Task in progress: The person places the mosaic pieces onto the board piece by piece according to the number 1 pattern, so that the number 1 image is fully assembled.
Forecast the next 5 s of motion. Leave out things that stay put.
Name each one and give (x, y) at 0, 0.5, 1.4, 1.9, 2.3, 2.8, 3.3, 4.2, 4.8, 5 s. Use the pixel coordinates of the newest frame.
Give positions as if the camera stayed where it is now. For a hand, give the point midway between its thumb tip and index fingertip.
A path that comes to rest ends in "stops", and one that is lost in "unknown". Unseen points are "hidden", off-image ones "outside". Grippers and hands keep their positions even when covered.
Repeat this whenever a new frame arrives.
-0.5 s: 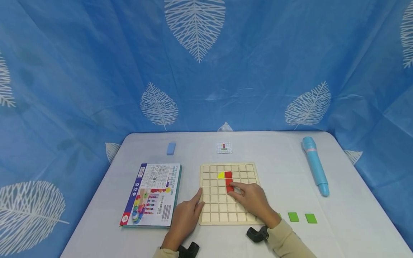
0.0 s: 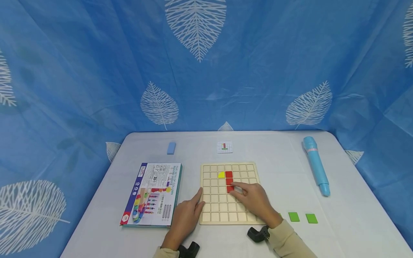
green square mosaic tile: (312, 219) (312, 219) (312, 219) (312, 219) (312, 219) (312, 219) (312, 220) (309, 213) (292, 206) (287, 201)
right hand: (232, 189) (240, 188) (300, 205) (315, 215) (316, 216) (314, 220) (314, 222) (311, 215) (293, 207) (288, 204)

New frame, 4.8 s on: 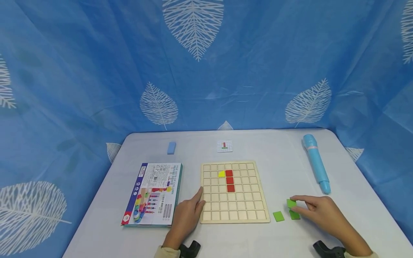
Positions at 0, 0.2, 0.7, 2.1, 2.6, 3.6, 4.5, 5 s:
green square mosaic tile: (292, 204) (286, 199) (266, 195) (226, 194) (223, 195) stops
right hand: (293, 205) (288, 202) (267, 198) (226, 197) (222, 198) (226, 198) (269, 207) (293, 213)

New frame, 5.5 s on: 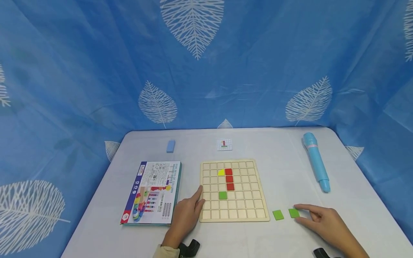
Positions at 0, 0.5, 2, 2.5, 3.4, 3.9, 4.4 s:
green square mosaic tile: (294, 213) (294, 213) (294, 212) (294, 209) (277, 195) (262, 194) (249, 193)
right hand: (297, 214) (298, 215) (298, 214) (300, 210) (281, 197) (266, 195) (252, 196)

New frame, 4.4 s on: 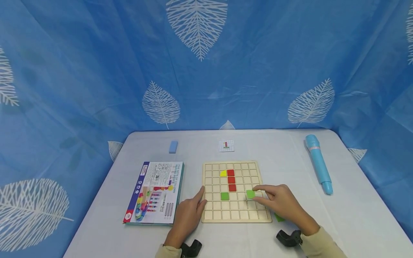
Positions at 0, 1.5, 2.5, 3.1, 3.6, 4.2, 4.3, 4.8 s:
green square mosaic tile: (251, 194) (233, 195) stops
right hand: (254, 196) (236, 198) (243, 194) (266, 201) (284, 210) (289, 215) stops

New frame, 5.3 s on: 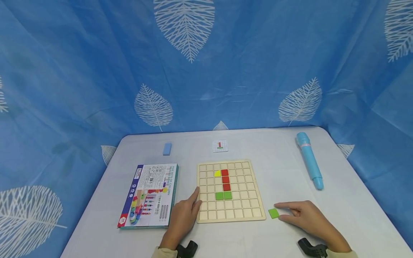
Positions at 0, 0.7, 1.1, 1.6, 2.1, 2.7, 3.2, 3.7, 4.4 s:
green square mosaic tile: (274, 213) (274, 213) (275, 213) (276, 209) (274, 206) (265, 206) (258, 203) (248, 200) (238, 193)
right hand: (279, 214) (280, 215) (281, 214) (282, 210) (280, 207) (271, 207) (263, 204) (252, 200) (242, 194)

